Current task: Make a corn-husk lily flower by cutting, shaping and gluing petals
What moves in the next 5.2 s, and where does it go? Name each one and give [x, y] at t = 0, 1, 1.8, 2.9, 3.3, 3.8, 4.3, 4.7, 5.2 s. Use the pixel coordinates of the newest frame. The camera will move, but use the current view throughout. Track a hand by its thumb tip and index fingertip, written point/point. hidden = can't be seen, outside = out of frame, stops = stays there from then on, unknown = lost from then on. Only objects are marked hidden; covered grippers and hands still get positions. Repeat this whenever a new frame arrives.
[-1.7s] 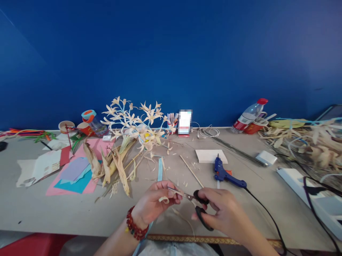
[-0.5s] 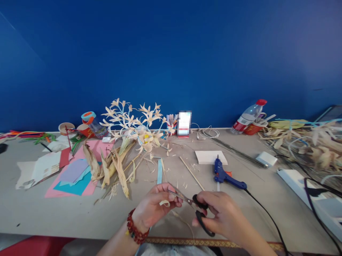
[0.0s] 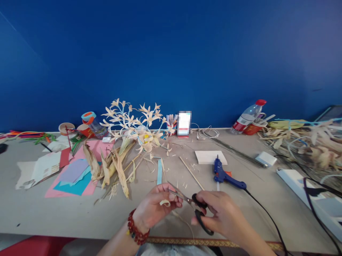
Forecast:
black-handled scissors: [192, 203] [196, 204] [198, 205] [192, 198] [189, 203] stops
curled corn-husk strip: [169, 201] [172, 202] [174, 203] [178, 203] [180, 201] [179, 203] [177, 205] stops
left hand: [175, 199]/[175, 194] [178, 199]/[177, 198] [179, 199]/[179, 197] [179, 199]/[183, 202] [179, 200]/[185, 203] [177, 201]/[182, 202] [176, 203]/[181, 203] [174, 202]/[180, 200] [170, 199]/[176, 203]
right hand: [192, 215]/[202, 212] [194, 209]/[202, 210] [202, 207]/[204, 211] [201, 207]/[198, 199] [189, 205]/[188, 199] [182, 204]/[182, 205] [183, 207]/[184, 208] [187, 205]/[188, 206] [190, 205]/[190, 206]

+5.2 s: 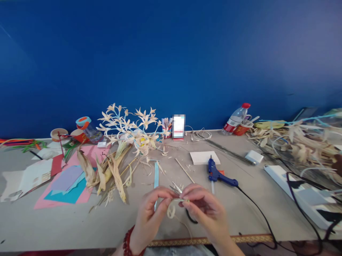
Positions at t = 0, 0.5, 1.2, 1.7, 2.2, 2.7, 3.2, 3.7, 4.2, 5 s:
curled corn-husk strip: [173, 205] [172, 207] [170, 208] [170, 209] [171, 209] [178, 195] [177, 197] [171, 200] stops
left hand: [168, 198]/[173, 202] [166, 201]/[171, 207] [165, 200]/[169, 207] [165, 201]/[168, 209] [167, 202]/[169, 211] [178, 201]/[182, 194] [175, 200]/[180, 201] [179, 202]/[177, 202] [178, 200]/[177, 206] [173, 199]/[175, 204]
right hand: [186, 201]/[186, 202] [183, 205]/[185, 206] [184, 206]/[185, 208] [184, 207]/[185, 210] [185, 206]/[186, 209] [183, 195]/[184, 200] [181, 198]/[182, 200] [179, 201]/[179, 203] [177, 198]/[182, 203] [176, 198]/[178, 200]

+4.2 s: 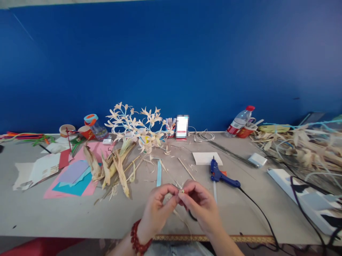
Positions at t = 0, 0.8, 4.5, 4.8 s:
blue hot glue gun: [219, 174] [219, 174] [199, 201] [200, 201]
curled corn-husk strip: [175, 193] [173, 194] [165, 182] [165, 182]
left hand: [181, 195]/[180, 200] [176, 194]/[177, 198] [171, 180]/[170, 185] [170, 179]/[170, 185]
right hand: [180, 192]/[185, 198] [180, 192]/[181, 195] [197, 205]/[197, 202] [197, 205]/[196, 203]

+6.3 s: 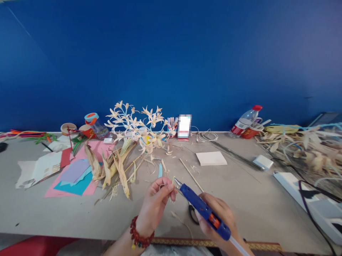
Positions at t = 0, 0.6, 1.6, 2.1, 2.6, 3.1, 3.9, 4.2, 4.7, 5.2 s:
blue hot glue gun: [203, 209] [203, 209] [218, 173] [216, 174] stops
curled corn-husk strip: [167, 185] [168, 185] [130, 173] [150, 181] [151, 181] [168, 182] [170, 185] stops
small corn-husk petal: hidden hidden hidden hidden [167, 152] [173, 176] [172, 182] stops
left hand: [172, 183]/[171, 190] [171, 183]/[171, 189] [134, 173]/[133, 173] [152, 181]/[152, 186] [154, 178]/[151, 185] [168, 183]/[166, 189] [171, 187]/[168, 193] stops
right hand: [200, 213]/[198, 209] [200, 213]/[199, 210] [224, 178]/[223, 174] [168, 153]/[165, 151] [165, 152]/[166, 153] [175, 174]/[177, 168] [177, 178]/[172, 177] [177, 180]/[175, 171] stops

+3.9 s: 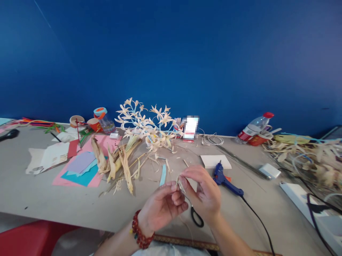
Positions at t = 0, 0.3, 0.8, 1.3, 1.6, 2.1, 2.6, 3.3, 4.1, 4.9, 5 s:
curled corn-husk strip: [177, 184] [177, 184] [178, 184] [178, 184] [178, 185] [169, 186] [173, 189] stops
right hand: [185, 178]/[181, 176] [185, 181]/[185, 171] [186, 180]/[184, 172] [184, 182]/[184, 172] [184, 182]/[186, 171] [186, 184]/[186, 180] [178, 188]/[181, 187] [181, 185]/[184, 188] [187, 192]/[184, 189] [182, 184]/[183, 190] [183, 184]/[183, 190]

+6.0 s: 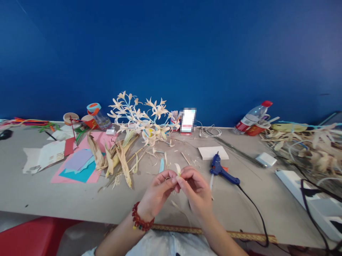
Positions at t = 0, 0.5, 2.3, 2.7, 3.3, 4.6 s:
blue hot glue gun: [219, 169] [219, 169] [231, 170] [208, 197] [201, 194] [203, 199]
curled corn-husk strip: [174, 179] [173, 180] [167, 170] [170, 170] [170, 171] [171, 173]
small corn-husk petal: [178, 169] [178, 170] [171, 164] stops
left hand: [177, 177]/[176, 182] [176, 177]/[176, 182] [171, 172]/[170, 177] [173, 171]/[172, 176] [173, 171]/[173, 179] [174, 173]/[174, 180]
right hand: [179, 177]/[181, 184] [179, 178]/[179, 183] [228, 176]/[220, 170] [203, 202]/[198, 193] [198, 198]/[195, 195] [202, 201]/[199, 200]

